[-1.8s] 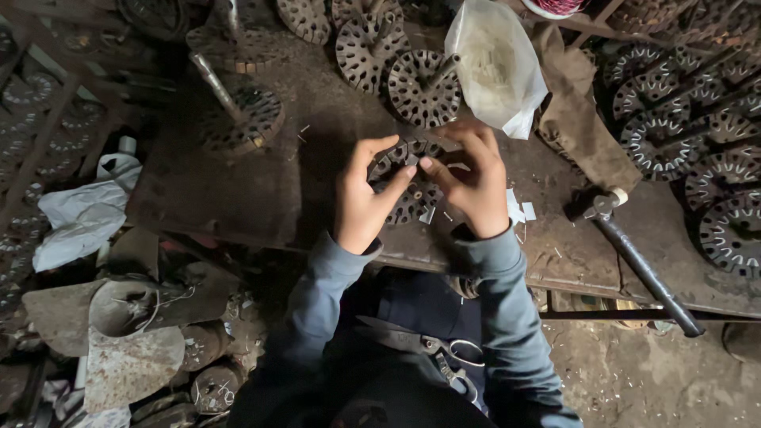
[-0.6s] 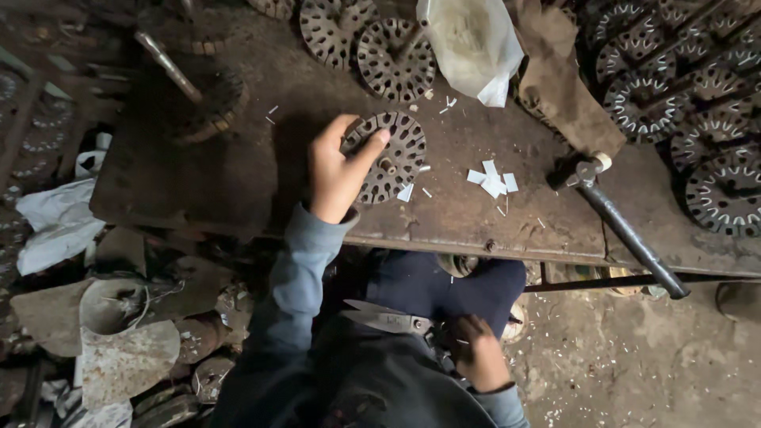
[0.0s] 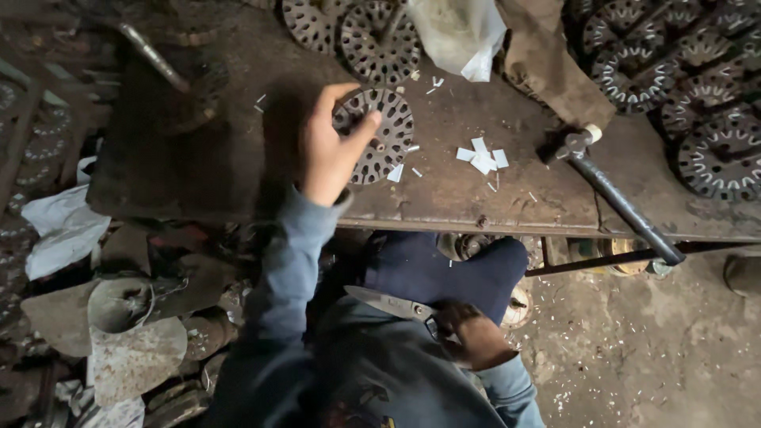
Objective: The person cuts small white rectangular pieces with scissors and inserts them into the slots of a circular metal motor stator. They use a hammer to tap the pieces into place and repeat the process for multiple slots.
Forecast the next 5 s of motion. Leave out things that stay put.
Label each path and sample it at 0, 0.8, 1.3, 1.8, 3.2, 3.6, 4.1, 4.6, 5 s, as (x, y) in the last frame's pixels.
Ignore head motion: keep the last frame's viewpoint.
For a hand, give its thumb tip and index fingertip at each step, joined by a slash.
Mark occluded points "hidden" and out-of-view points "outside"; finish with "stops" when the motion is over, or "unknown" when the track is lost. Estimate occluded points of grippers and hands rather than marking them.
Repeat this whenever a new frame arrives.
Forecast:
large metal scissors: (419, 310) (447, 312) (425, 278) (427, 275) (428, 284) (428, 279) stops
small white rectangular piece: (396, 172) (408, 187) (419, 207) (415, 209) (419, 212) (420, 212) (419, 211) (418, 210) (414, 201)
left hand: (378, 110)/(360, 89) (408, 221)/(418, 187) (414, 204)/(420, 195) (416, 206)/(418, 198) (418, 208)/(419, 198) (419, 209)/(419, 202) (422, 208)/(420, 201) (425, 218)/(423, 195) (413, 207)/(418, 197)
right hand: (447, 346)/(438, 319) (434, 341)/(448, 339) (402, 302)/(420, 290) (404, 288)/(420, 290) (404, 300)/(418, 298) (407, 296)/(414, 296) (409, 301)/(416, 302) (402, 303)/(414, 300) (403, 305)/(412, 305)

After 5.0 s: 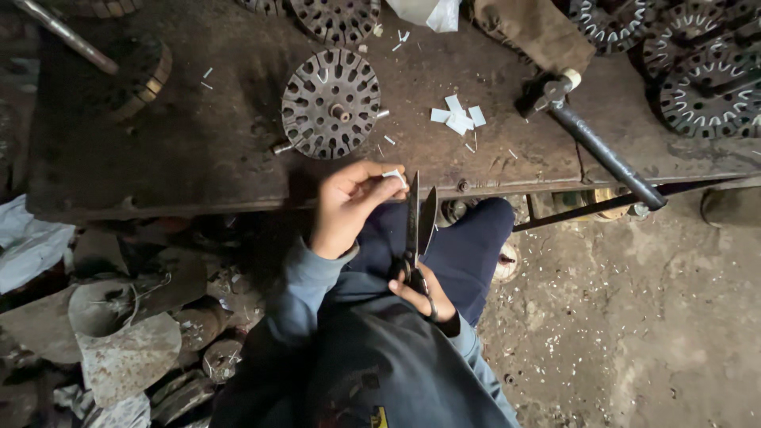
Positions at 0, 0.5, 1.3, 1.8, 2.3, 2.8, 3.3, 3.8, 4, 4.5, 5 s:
large metal scissors: (411, 258) (410, 269) (417, 270) (407, 268) (406, 268) (407, 264) (406, 262) (414, 265) (414, 267) (420, 280) (413, 275)
small white rectangular piece: (395, 177) (395, 174) (408, 182) (413, 174) (410, 174) (400, 170) (403, 174) (406, 178) (385, 167) (372, 187) (396, 198)
left hand: (392, 186)/(397, 174) (386, 176)/(385, 163) (402, 183)/(399, 165) (405, 187)/(405, 152) (402, 189)/(396, 167) (402, 184)/(402, 162) (402, 187)/(404, 163) (404, 191)/(408, 169) (379, 174)/(382, 153) (368, 185)/(368, 177) (400, 209)/(400, 198)
right hand: (393, 285)/(403, 283) (392, 304)/(407, 295) (391, 292)/(411, 294) (382, 299)/(399, 289) (382, 298)/(400, 289) (383, 297)/(400, 290) (383, 296)/(401, 292) (389, 292)/(410, 299) (402, 297)/(417, 300) (423, 311)/(432, 292) (438, 283)/(436, 269)

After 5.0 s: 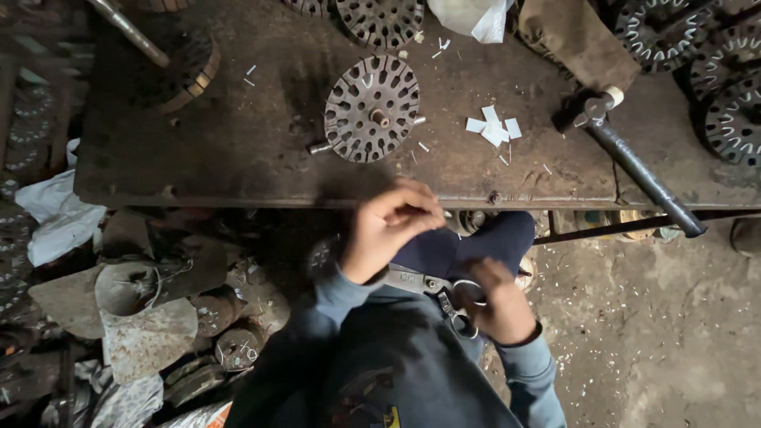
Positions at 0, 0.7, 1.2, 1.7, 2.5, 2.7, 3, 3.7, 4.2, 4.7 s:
round slotted metal stator with shaft: (372, 109) (372, 109) (372, 109) (373, 114) (371, 148) (377, 164) (384, 183) (387, 181) (385, 157) (417, 175)
small white rectangular piece: (431, 207) (456, 221) (404, 202) (385, 81) hidden hidden hidden hidden hidden hidden
left hand: (435, 219)/(435, 207) (450, 231)/(449, 231) (401, 198)/(385, 198) (365, 57)/(364, 40) (377, 161)/(358, 130) (377, 171)/(363, 147) (376, 199)/(375, 165) (380, 189)/(378, 159) (386, 162)/(376, 136) (423, 205)/(425, 180)
right hand: (460, 294)/(460, 280) (470, 230)/(469, 224) (411, 219)/(414, 198) (394, 88)/(398, 81) (392, 155)/(404, 129) (398, 165)/(409, 144) (406, 184)/(413, 166) (409, 177)/(418, 159) (398, 165)/(406, 130) (606, 170)/(626, 164)

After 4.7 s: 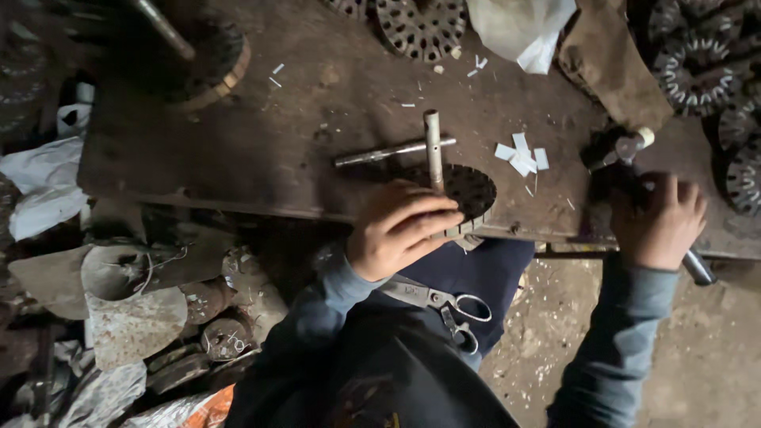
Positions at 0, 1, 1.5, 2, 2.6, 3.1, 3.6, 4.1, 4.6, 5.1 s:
hammer with metal handle: (656, 208) (596, 257) (595, 240) (564, 227) (595, 222) (584, 249) (520, 266) (509, 254) (503, 257) (498, 253)
left hand: (449, 238)/(457, 216) (454, 259)/(453, 237) (449, 258)/(447, 240) (446, 258)/(445, 241) (436, 252)/(430, 235) (443, 273)/(428, 207) (441, 183)/(445, 169) (436, 180)/(444, 164) (431, 175)/(435, 163) (439, 184)/(440, 173)
right hand: (625, 197)/(647, 193) (555, 241)/(549, 217) (556, 241)/(553, 220) (542, 241)/(539, 231) (564, 240)/(563, 228) (561, 255)/(580, 238) (508, 265)/(513, 258) (478, 250)/(484, 243) (487, 261)/(485, 249) (482, 254)/(483, 243)

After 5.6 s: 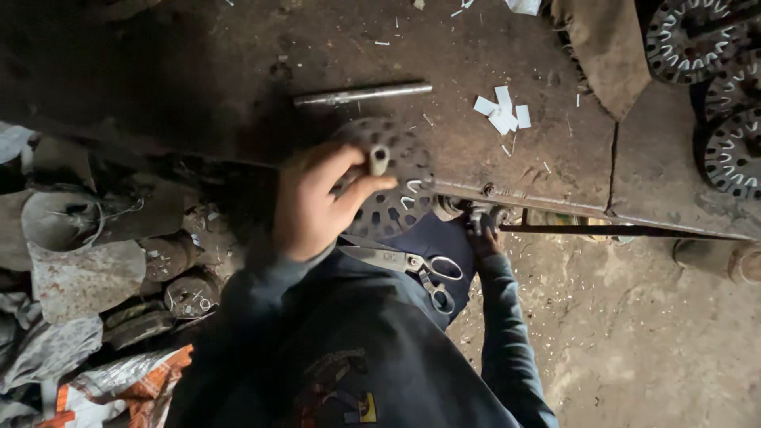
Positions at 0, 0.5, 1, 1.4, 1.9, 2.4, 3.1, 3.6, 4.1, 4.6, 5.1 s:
round slotted metal stator with shaft: (376, 178) (329, 194) (336, 191) (331, 205) (331, 204) (332, 200) (393, 183) (428, 135) (421, 102) (429, 98) (460, 65)
hammer with metal handle: (479, 226) (487, 239) (538, 258) (467, 192) (405, 172) (410, 170) (488, 265) (572, 268) (618, 165) (619, 178) (623, 186)
left hand: (391, 179)/(375, 164) (355, 195)/(343, 186) (361, 205)/(355, 187) (361, 207)/(355, 188) (361, 205)/(354, 189) (359, 202)/(354, 185) (369, 122)/(389, 88) (421, 62)/(445, 53) (398, 54)/(404, 53) (384, 46)/(394, 49) (431, 87)/(432, 54)
right hand: (464, 225)/(472, 220) (478, 245)/(491, 241) (519, 274)/(525, 266) (471, 202)/(494, 175) (430, 194)/(429, 153) (427, 191)/(433, 144) (474, 279)/(483, 265) (544, 271)/(544, 266) (592, 161)/(606, 151) (593, 196)/(604, 201) (430, 310)/(430, 289)

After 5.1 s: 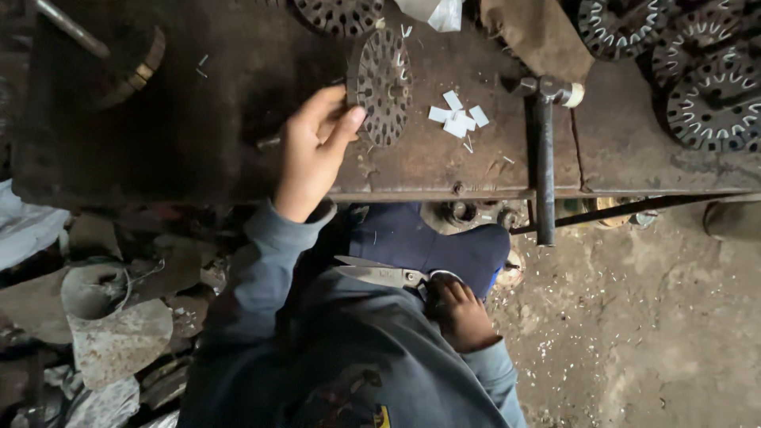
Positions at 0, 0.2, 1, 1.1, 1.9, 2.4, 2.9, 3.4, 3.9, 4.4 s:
round slotted metal stator with shaft: (380, 88) (386, 95) (371, 117) stops
large metal scissors: (411, 278) (410, 277) (414, 278) (415, 277) (447, 296) (474, 301) (468, 276) (477, 256) (457, 246) (455, 247)
left hand: (365, 110)/(363, 85) (358, 130)/(346, 95) (337, 154)/(313, 107) (325, 148)/(307, 117) (413, 194)/(419, 176) (478, 137)/(480, 132) (480, 137)/(492, 122) (471, 209)/(479, 195) (442, 204)/(448, 191) (443, 209)/(445, 198)
right hand: (435, 318)/(430, 297) (432, 306)/(430, 279) (440, 302)/(441, 287) (441, 300)/(440, 286) (452, 316)/(456, 308) (439, 330)/(449, 325) (458, 313)/(441, 310) (437, 285)/(461, 259) (415, 268)/(448, 262) (419, 271)/(441, 269)

